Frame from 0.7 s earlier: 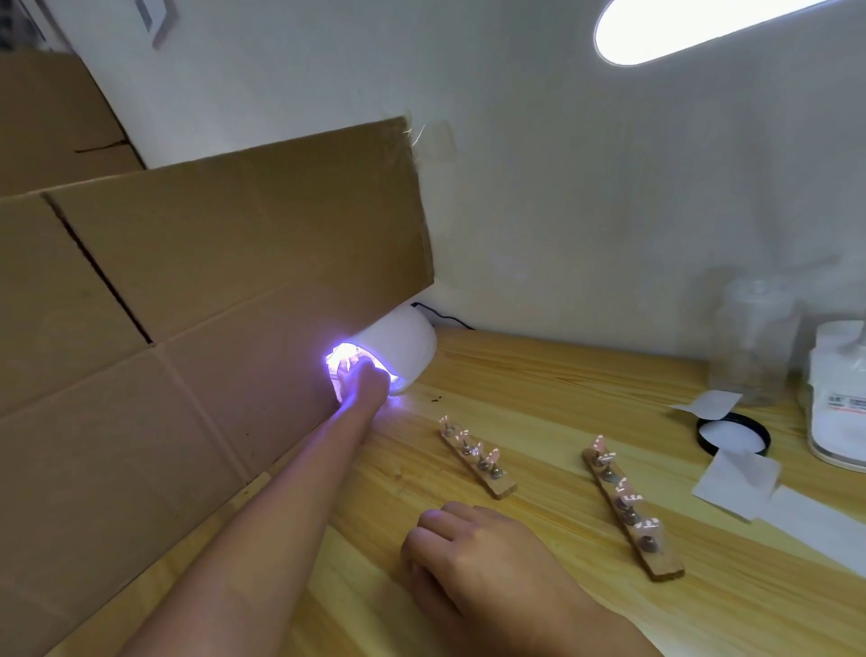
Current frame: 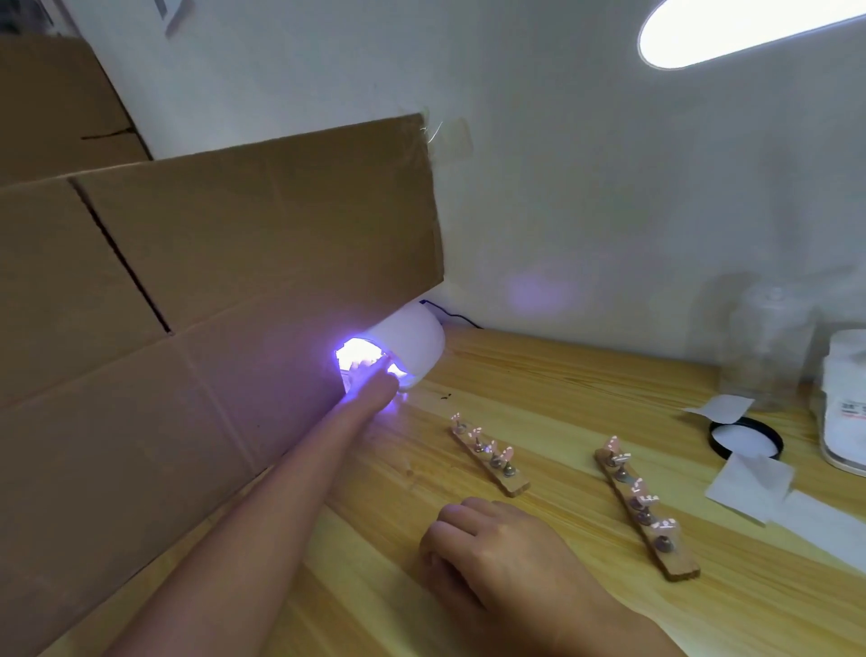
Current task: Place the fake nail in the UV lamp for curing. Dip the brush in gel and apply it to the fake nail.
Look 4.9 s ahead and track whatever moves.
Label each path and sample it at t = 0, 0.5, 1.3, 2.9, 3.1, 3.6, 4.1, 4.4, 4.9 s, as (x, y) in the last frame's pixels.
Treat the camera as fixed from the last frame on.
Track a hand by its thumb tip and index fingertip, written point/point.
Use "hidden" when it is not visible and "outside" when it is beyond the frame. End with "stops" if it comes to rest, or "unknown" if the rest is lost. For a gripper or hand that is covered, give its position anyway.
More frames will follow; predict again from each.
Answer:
cardboard strip with pink fake nails: (645, 512) (645, 512) (638, 500) (682, 635) outside outside outside stops
cardboard strip with four pink fake nails: (489, 456) (489, 456) (489, 456) (638, 641) outside outside outside stops
cardboard strip with pink fake nails: hidden (369, 381) (386, 471) outside outside outside outside outside outside
single fake nail on a metal stand: hidden hidden hidden (548, 625) outside outside outside outside outside
left hand: (381, 384)/(391, 367) (412, 406)/(396, 390) (386, 457)/(395, 448) outside/(594, 487) outside/(642, 521) outside outside outside outside
right hand: (435, 569)/(445, 577) (456, 543)/(458, 550) (656, 558)/(687, 501) outside outside unknown

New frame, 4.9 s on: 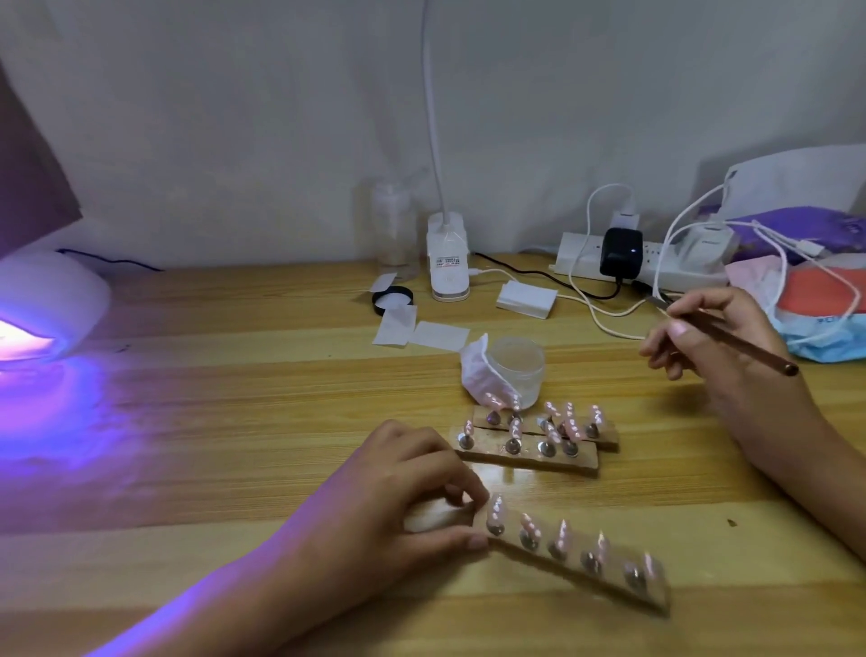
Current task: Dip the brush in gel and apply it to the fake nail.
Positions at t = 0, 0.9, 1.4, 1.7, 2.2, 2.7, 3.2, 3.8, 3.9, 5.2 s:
cardboard strip with pink fake nails: (544, 425) (544, 425) (542, 421) (606, 443) (612, 330) hidden hidden hidden hidden (616, 331)
cardboard strip with four pink fake nails: (525, 447) (525, 447) (523, 447) (596, 479) (586, 342) (581, 335) stops
cardboard strip with pink fake nails: (568, 555) (615, 619) (613, 620) (608, 618) (561, 537) (566, 530) stops
thin brown nail brush: (724, 336) (738, 349) (631, 409) (703, 431) (663, 330) (625, 308) (620, 335) (641, 305) (633, 308) (585, 334)
single fake nail on a metal stand: (495, 516) (635, 546) (616, 576) (608, 586) (535, 453) (544, 437) (461, 377) (466, 372) (467, 374) (477, 382)
left hand: (491, 540)/(487, 502) (545, 573)/(578, 529) (622, 595)/(628, 554) (625, 611)/(627, 565) (542, 472)/(534, 453) (551, 450)/(537, 454) (459, 374)/(485, 359) (467, 372)/(489, 368) (471, 376)/(493, 368) (474, 382)/(501, 360)
right hand: (667, 322)/(672, 308) (672, 320)/(657, 315) (576, 484)/(582, 403) (657, 500)/(642, 412) (609, 374)/(638, 324) (592, 286)/(561, 278) (593, 322)/(587, 299) (592, 315)/(578, 304) (588, 322)/(571, 315) (550, 353)/(529, 353)

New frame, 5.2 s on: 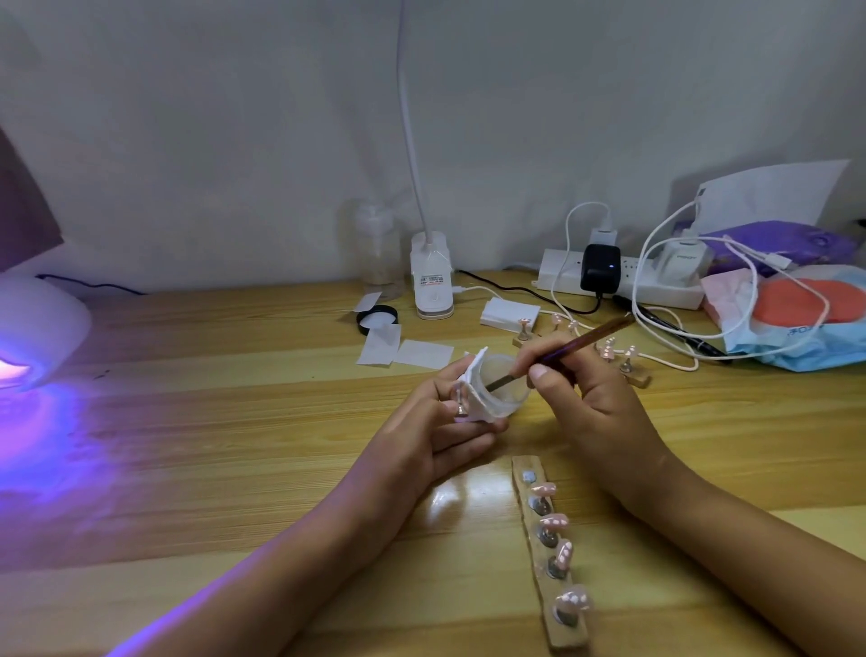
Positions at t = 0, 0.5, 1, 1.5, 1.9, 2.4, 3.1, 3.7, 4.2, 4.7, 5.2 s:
thin brown nail brush: (560, 352) (613, 325) (604, 324) (605, 325) (614, 334) (625, 338) (624, 325) (627, 325) (628, 335) (592, 356) (565, 355)
small translucent gel jar: (497, 386) (496, 384) (499, 383) (499, 383) (499, 383) (499, 383) (499, 383) (499, 383) (499, 383) (499, 383) (491, 366)
crumpled white tissue: (472, 389) (464, 388) (449, 395) (409, 432) (409, 432) (416, 408) (389, 362) (382, 354) (386, 350) (375, 355) (383, 349)
single fake nail on a metal stand: (460, 401) (451, 393) (419, 382) (463, 436) (505, 486) (495, 486) stops
left hand: (457, 401)/(482, 379) (449, 394)/(472, 391) (413, 379)/(438, 372) (469, 421)/(475, 417) (510, 494)/(498, 492) (419, 391)/(418, 361) (378, 357)/(379, 354) (375, 350)/(396, 337) (339, 329)/(392, 319) (365, 339)/(392, 328) (372, 343)/(402, 326)
right hand: (529, 370)/(509, 371) (599, 326)/(577, 324) (582, 330)/(564, 325) (587, 316)/(564, 323) (594, 331)/(577, 336) (603, 334)/(585, 341) (608, 313)/(587, 326) (614, 309)/(591, 325) (609, 331)/(590, 334) (536, 373)/(543, 346) (497, 406)/(539, 354)

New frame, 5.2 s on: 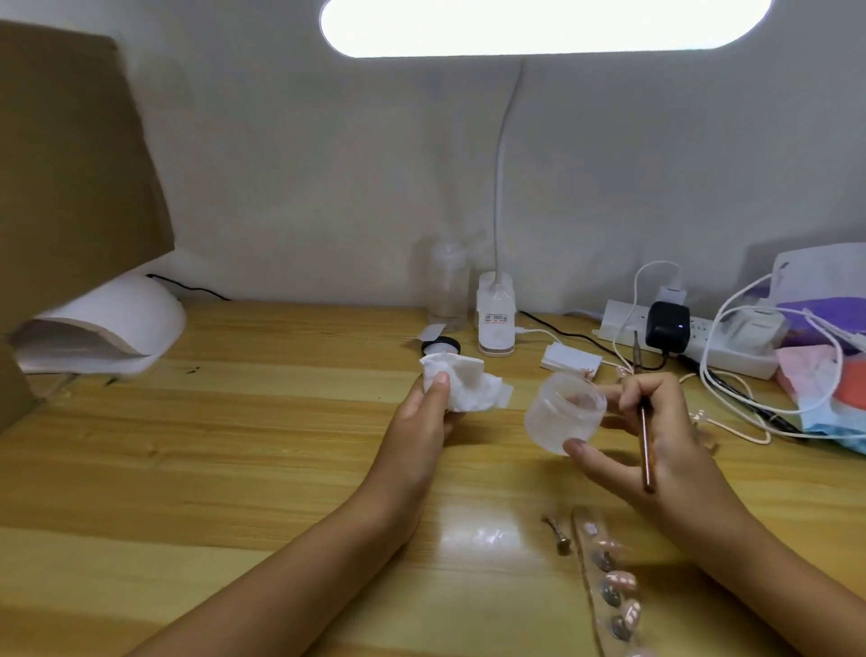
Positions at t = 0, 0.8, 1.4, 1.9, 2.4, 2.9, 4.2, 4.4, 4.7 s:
thin brown nail brush: (643, 413) (631, 415) (613, 433) (599, 430) (606, 417) (598, 419) (619, 425) (620, 425) (613, 428)
small translucent gel jar: (564, 413) (559, 416) (538, 434) (535, 431) (541, 426) (536, 426) (535, 442) (540, 445) (543, 451)
crumpled white tissue: (461, 383) (531, 420) (512, 438) (507, 428) (511, 424) (507, 418) (506, 443) (504, 441) (490, 431)
left hand: (446, 375)/(476, 362) (522, 438)/(536, 402) (539, 476)/(534, 407) (540, 468)/(524, 407) (547, 462)/(527, 402) (543, 447)/(519, 411) (540, 483)/(511, 404) (537, 490)/(498, 387) (509, 453)/(496, 387)
right hand: (571, 454)/(614, 408) (557, 461)/(596, 412) (552, 479)/(579, 430) (535, 476)/(574, 431) (545, 464)/(577, 415) (535, 457)/(567, 419) (571, 442)/(583, 430) (572, 442)/(581, 428) (560, 453)/(580, 430)

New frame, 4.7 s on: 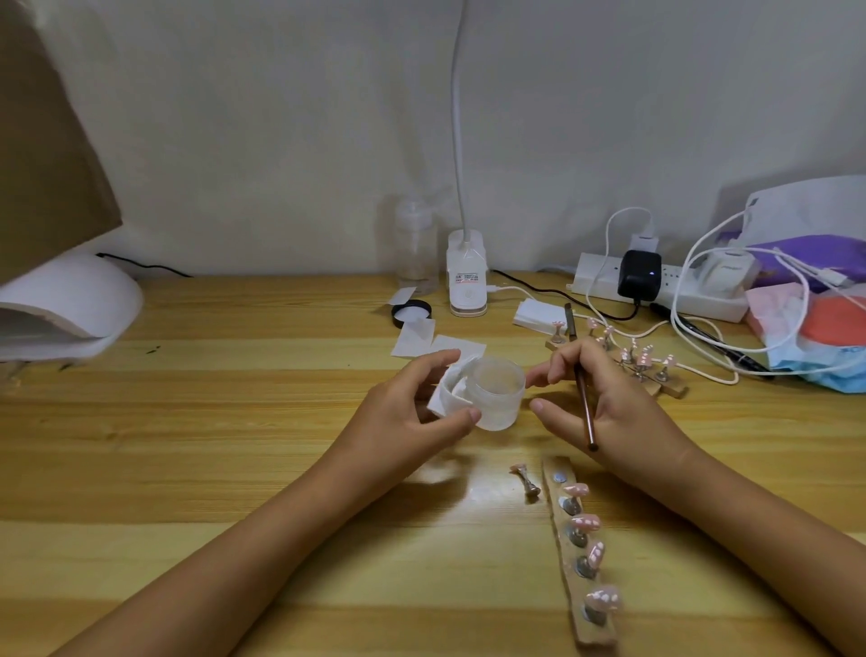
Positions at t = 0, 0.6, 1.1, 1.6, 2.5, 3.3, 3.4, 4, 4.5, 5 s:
thin brown nail brush: (580, 377) (564, 371) (595, 349) (611, 345) (585, 344) (569, 369) (566, 367) (562, 366) (573, 355) (556, 375)
small translucent gel jar: (495, 394) (495, 394) (495, 394) (495, 394) (503, 344) (512, 390) (506, 390) (499, 386) (453, 336) (475, 366)
crumpled white tissue: (455, 387) (445, 374) (482, 371) (492, 361) (467, 381) (484, 399) (483, 413) (493, 429) (473, 366) (491, 399)
left hand: (478, 409)/(464, 344) (417, 373)/(448, 347) (474, 353)/(474, 346) (461, 334)/(484, 341) (464, 351)/(471, 351) (457, 401)/(446, 330) (468, 412)/(457, 338) (489, 425)/(502, 376) (473, 364)/(469, 332) (492, 404)/(483, 350)
right hand: (529, 405)/(548, 381) (499, 419)/(541, 374) (496, 352)/(543, 340) (539, 351)/(564, 333) (513, 384)/(557, 341) (504, 424)/(545, 373) (504, 421)/(541, 372) (501, 418)/(536, 369) (505, 403)/(546, 357) (498, 411)/(532, 381)

